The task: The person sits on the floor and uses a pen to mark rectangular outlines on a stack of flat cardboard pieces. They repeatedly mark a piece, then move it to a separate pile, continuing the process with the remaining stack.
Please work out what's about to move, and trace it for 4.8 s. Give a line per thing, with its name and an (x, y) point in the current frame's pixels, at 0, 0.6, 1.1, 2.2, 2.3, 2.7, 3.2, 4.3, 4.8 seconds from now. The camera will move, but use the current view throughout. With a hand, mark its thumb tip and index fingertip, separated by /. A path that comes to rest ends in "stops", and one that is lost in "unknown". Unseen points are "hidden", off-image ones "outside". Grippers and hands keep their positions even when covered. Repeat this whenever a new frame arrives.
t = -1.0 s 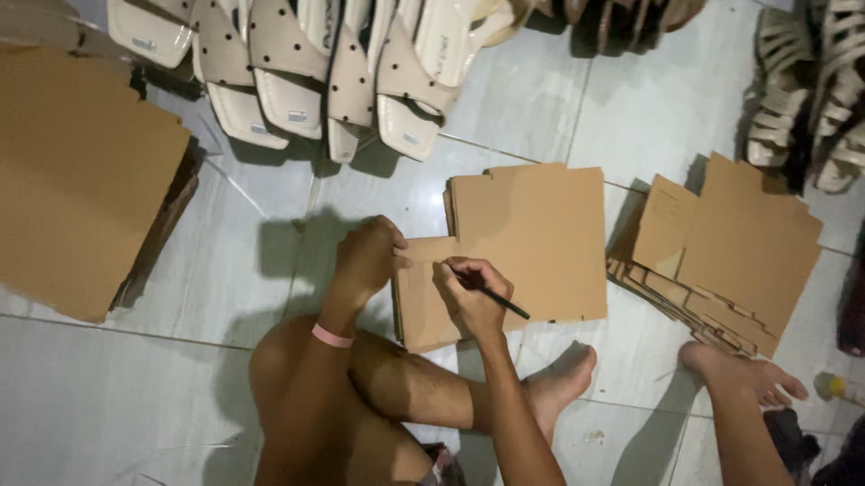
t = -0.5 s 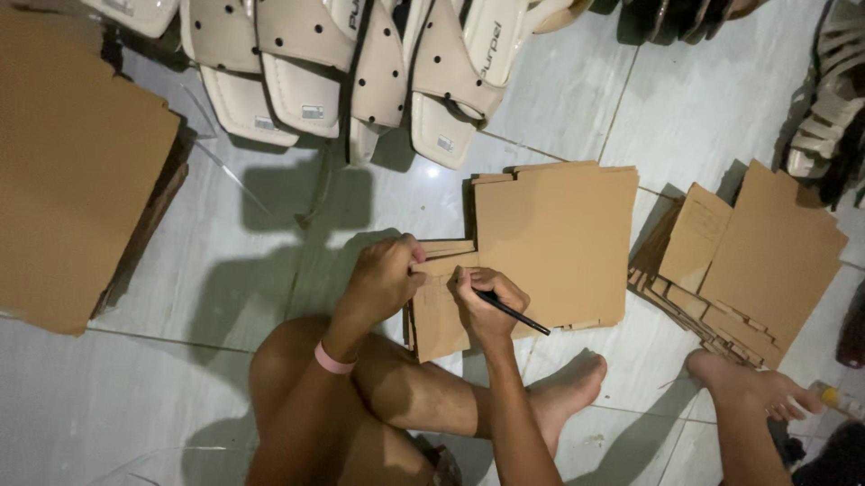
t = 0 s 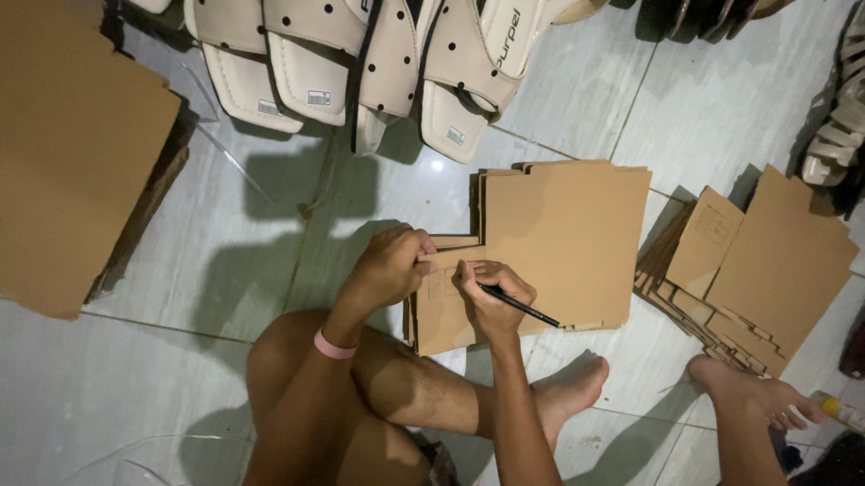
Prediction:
black pen: (514, 302) (514, 303) (524, 302) (513, 306) (514, 303) (515, 304) (517, 304) (731, 456) (725, 348)
flat brown cardboard piece: (546, 251) (546, 253) (545, 254) (543, 254) (543, 252) (544, 251) (542, 251) (754, 312) (767, 285)
left hand: (432, 266)/(426, 253) (430, 268)/(424, 256) (429, 269)/(422, 257) (431, 269)/(424, 255) (431, 269)/(424, 255) (431, 268)/(425, 255) (432, 270)/(424, 257) (637, 290)/(630, 259) (737, 280)/(720, 258)
right hand: (465, 268)/(475, 279) (467, 267)/(475, 281) (473, 268)/(482, 286) (462, 273)/(471, 285) (462, 275)/(472, 289) (468, 272)/(477, 287) (468, 271)/(480, 287) (725, 394)/(730, 380) (715, 321)/(717, 319)

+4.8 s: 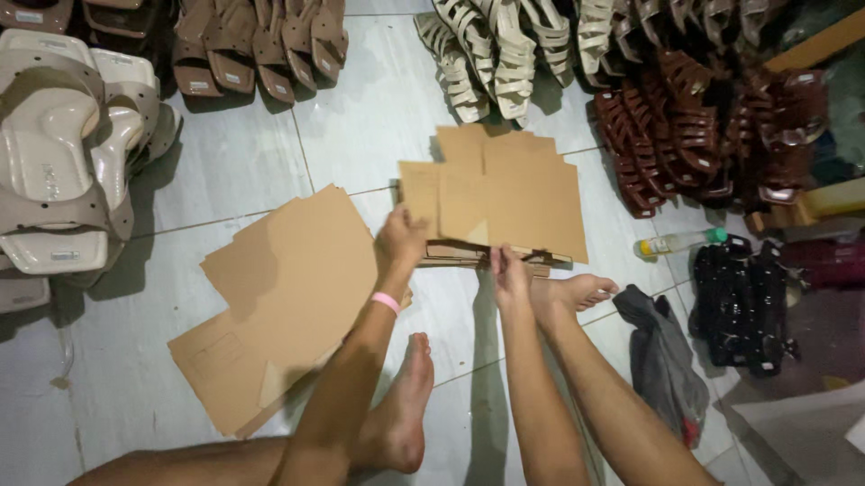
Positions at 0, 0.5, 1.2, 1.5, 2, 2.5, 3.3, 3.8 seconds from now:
black pen: (530, 258) (535, 267) (292, 342) (257, 342) (247, 337) (247, 335) (247, 333) (241, 340)
left hand: (424, 214)/(411, 206) (460, 240)/(443, 231) (170, 349)/(153, 340) (168, 348)/(146, 330) (176, 351)/(157, 336) (170, 349)/(144, 335) stops
right hand: (508, 244)/(510, 241) (526, 257)/(521, 257) (248, 349)/(253, 338) (199, 341)/(217, 343) (195, 339)/(213, 342) (195, 339)/(213, 342) (192, 336)/(208, 343) (187, 346)/(204, 349)

